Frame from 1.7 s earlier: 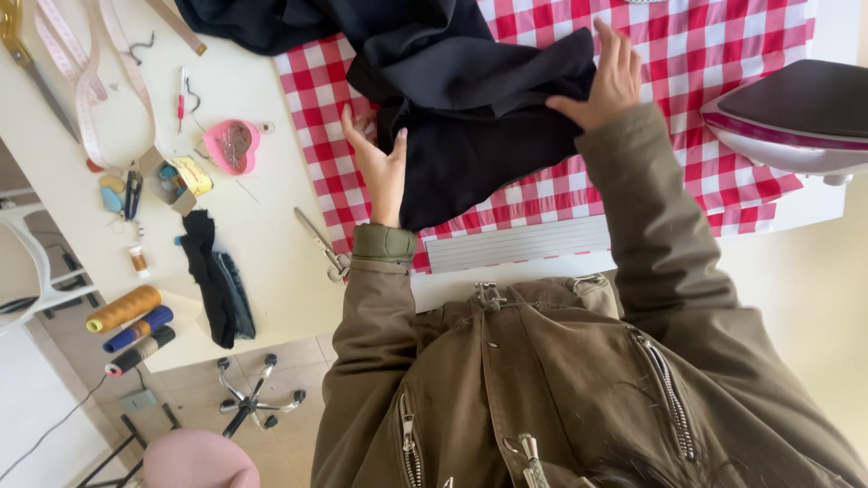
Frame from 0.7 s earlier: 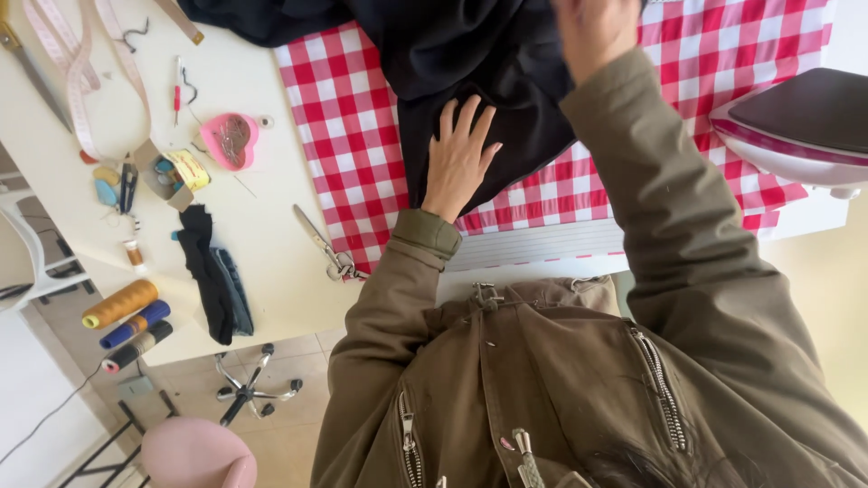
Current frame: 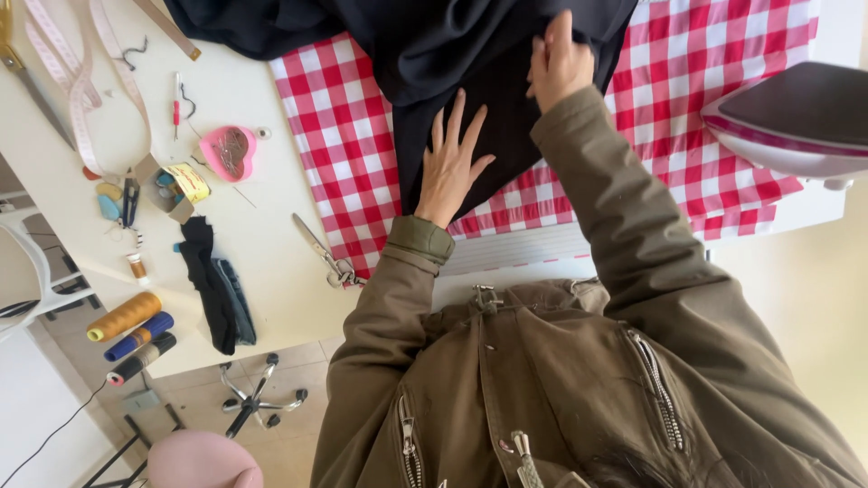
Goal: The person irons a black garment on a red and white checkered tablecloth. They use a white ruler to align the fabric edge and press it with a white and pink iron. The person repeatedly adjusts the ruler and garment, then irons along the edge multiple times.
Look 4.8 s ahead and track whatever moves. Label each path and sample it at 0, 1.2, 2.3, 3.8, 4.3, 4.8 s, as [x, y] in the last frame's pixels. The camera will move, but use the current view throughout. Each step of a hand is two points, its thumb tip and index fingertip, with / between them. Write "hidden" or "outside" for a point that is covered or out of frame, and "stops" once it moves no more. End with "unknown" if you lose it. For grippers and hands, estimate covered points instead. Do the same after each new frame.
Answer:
black garment: [481, 68] [486, 119] [475, 119] [464, 121] stops
white lined ruler: [518, 248] [518, 248] [433, 234] [445, 208] stops
left hand: [492, 158]/[484, 108] [431, 237]/[426, 224] [411, 229]/[416, 213] [499, 209]/[513, 186] [510, 191]/[519, 175] [516, 179]/[514, 178]
right hand: [534, 41]/[546, 38] [556, 198]/[545, 175] [522, 204]/[499, 174] [561, 161]/[553, 157] [554, 164]/[552, 159] [550, 164]/[553, 156]

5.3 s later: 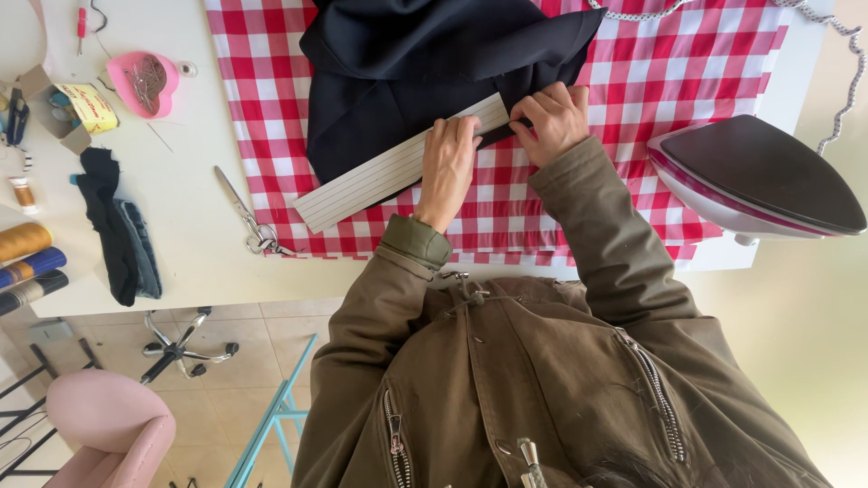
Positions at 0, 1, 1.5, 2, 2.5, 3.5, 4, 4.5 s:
black garment: [441, 70] [445, 67] [442, 66] [444, 62] [450, 65] [458, 62] stops
white lined ruler: [403, 163] [407, 161] [405, 164] [407, 162] [411, 167] [420, 165] [421, 159] [418, 156]
white and pink iron: [755, 178] [755, 178] [755, 178] [759, 164] [584, 190] [559, 173] [558, 168] [553, 163]
left hand: [477, 136]/[476, 126] [478, 147]/[500, 128] [476, 151]/[501, 128] [477, 149]/[504, 129] [485, 149]/[509, 129] [493, 146]/[491, 136] [475, 162]/[468, 156] [465, 149]/[457, 152]
right hand: [514, 125]/[519, 118] [526, 119]/[533, 117] [573, 203]/[576, 196] [711, 202]/[747, 187] [592, 207]/[617, 196] [559, 198]/[587, 180] [559, 195]/[588, 176] [554, 190]/[583, 172]

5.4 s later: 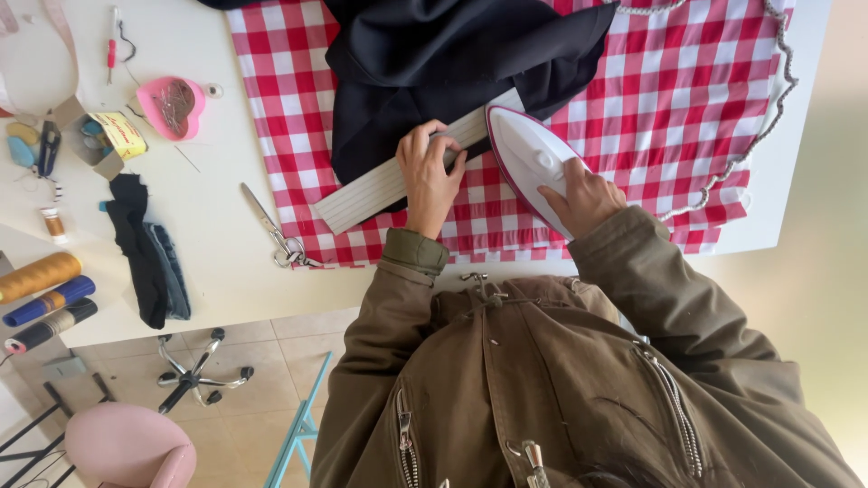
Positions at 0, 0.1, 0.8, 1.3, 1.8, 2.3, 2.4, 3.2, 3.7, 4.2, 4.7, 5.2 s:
white and pink iron: [538, 163] [533, 161] [516, 153] [526, 158] [514, 160] [510, 154] [510, 154] [509, 156] [507, 153] [506, 151] [507, 151] [496, 151]
left hand: [463, 150]/[453, 148] [464, 152]/[455, 148] [461, 152]/[466, 146] [461, 151]/[464, 145] [461, 151]/[453, 146] [443, 181]/[432, 173] [438, 182]/[430, 175] [432, 175]/[424, 176] [423, 162]/[416, 167] [452, 160]/[439, 156] [451, 151]/[442, 156] [449, 150]/[440, 155]
right hand: [542, 188]/[568, 174] [537, 187]/[563, 171] [526, 183]/[554, 165] [532, 184]/[561, 164] [520, 184]/[547, 167] [517, 180]/[544, 160] [517, 179]/[543, 159] [517, 179]/[544, 158] [515, 177]/[543, 158] [514, 177]/[543, 156] [514, 177]/[541, 159] [504, 180]/[532, 160]

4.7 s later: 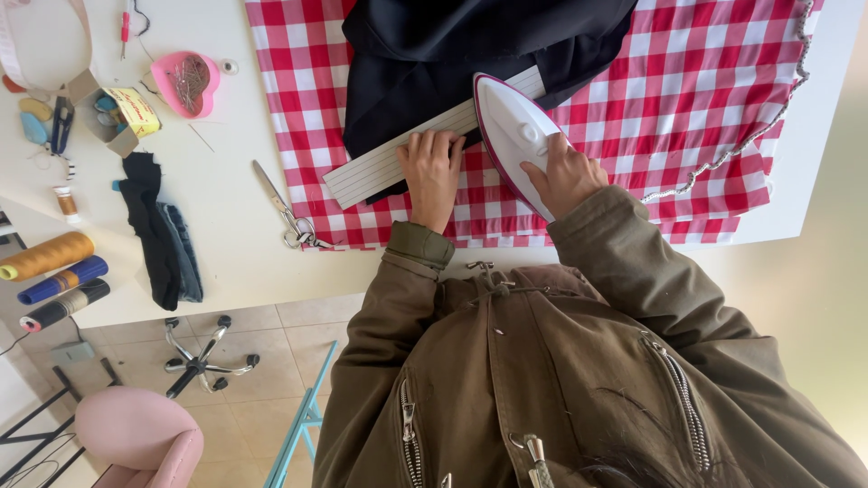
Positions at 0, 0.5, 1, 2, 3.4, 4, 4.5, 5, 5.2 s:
white and pink iron: [521, 137] [510, 136] [506, 136] [502, 144] [488, 142] stops
left hand: [462, 138]/[453, 142] [460, 137]/[450, 141] [460, 141]/[450, 139] [435, 149]/[429, 153] [444, 147]/[438, 148] [438, 164]/[431, 158] [425, 174]/[421, 166] stops
right hand: [526, 165]/[554, 146] [516, 168]/[545, 147] [511, 167]/[539, 147] [506, 172]/[533, 152] [491, 173]/[521, 151] stops

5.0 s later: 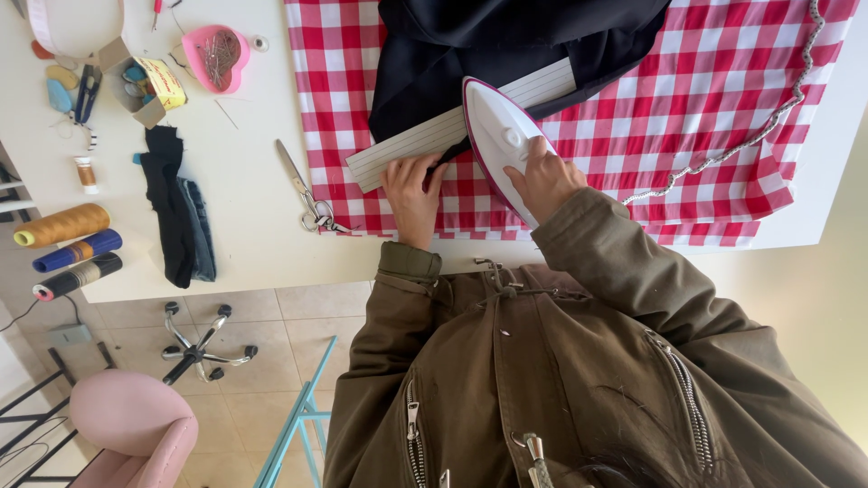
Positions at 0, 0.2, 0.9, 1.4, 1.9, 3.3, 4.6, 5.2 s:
black garment: [507, 43] [506, 42] [498, 51] [482, 56] [470, 54] [467, 48] [473, 46] [475, 49]
white lined ruler: [456, 126] [456, 126] [453, 134] [442, 129] [441, 130] [439, 124] stops
white and pink iron: [507, 141] [507, 140] [656, 202] [491, 109] stops
left hand: [444, 166]/[437, 160] [444, 169]/[439, 158] [422, 177]/[423, 156] [392, 187]/[391, 175] [389, 187]/[393, 172] [382, 167]/[374, 156] [394, 185]/[411, 144] [424, 184]/[410, 146]
right hand: [507, 171]/[540, 145] [507, 172]/[540, 149] [654, 220]/[658, 187] [496, 194]/[493, 189] [455, 164]/[446, 158] [440, 140]/[440, 137] [506, 137]/[502, 116] [495, 120]/[502, 112]

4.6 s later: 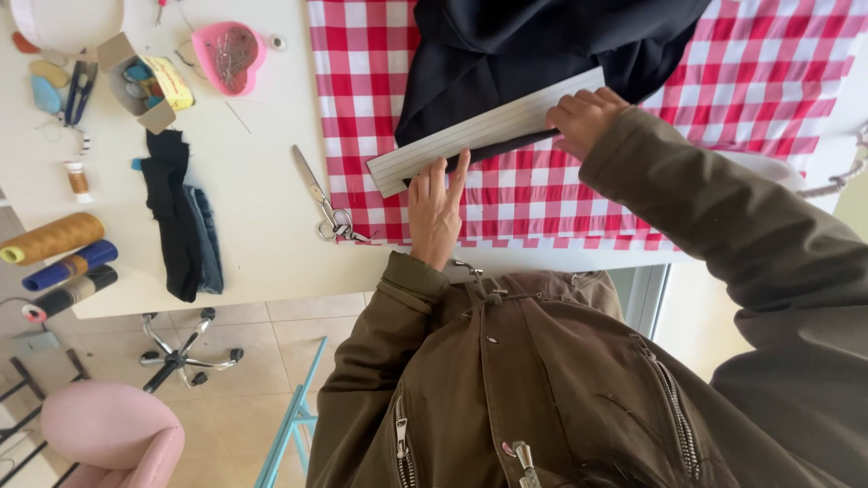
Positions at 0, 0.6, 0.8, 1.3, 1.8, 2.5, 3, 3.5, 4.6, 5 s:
white and pink iron: [759, 172] [759, 172] [759, 172] [759, 172] [759, 172] [759, 172] [759, 172] [759, 172] [555, 188] [552, 186]
left hand: [437, 187]/[463, 147] [467, 187]/[460, 148] [497, 189]/[487, 146] [501, 186]/[487, 138] [497, 180]/[484, 137] [494, 181]/[481, 138] [503, 184]/[492, 139] [498, 183]/[488, 140] [491, 186]/[487, 149] [491, 186]/[480, 151]
right hand: [560, 144]/[557, 122] [541, 124]/[547, 115] [540, 123]/[547, 114] [521, 138]/[525, 121] [512, 140]/[503, 112] [513, 134]/[518, 129] [508, 133]/[513, 127] [710, 214]/[730, 168] [559, 208]/[579, 192] [557, 210]/[577, 189]

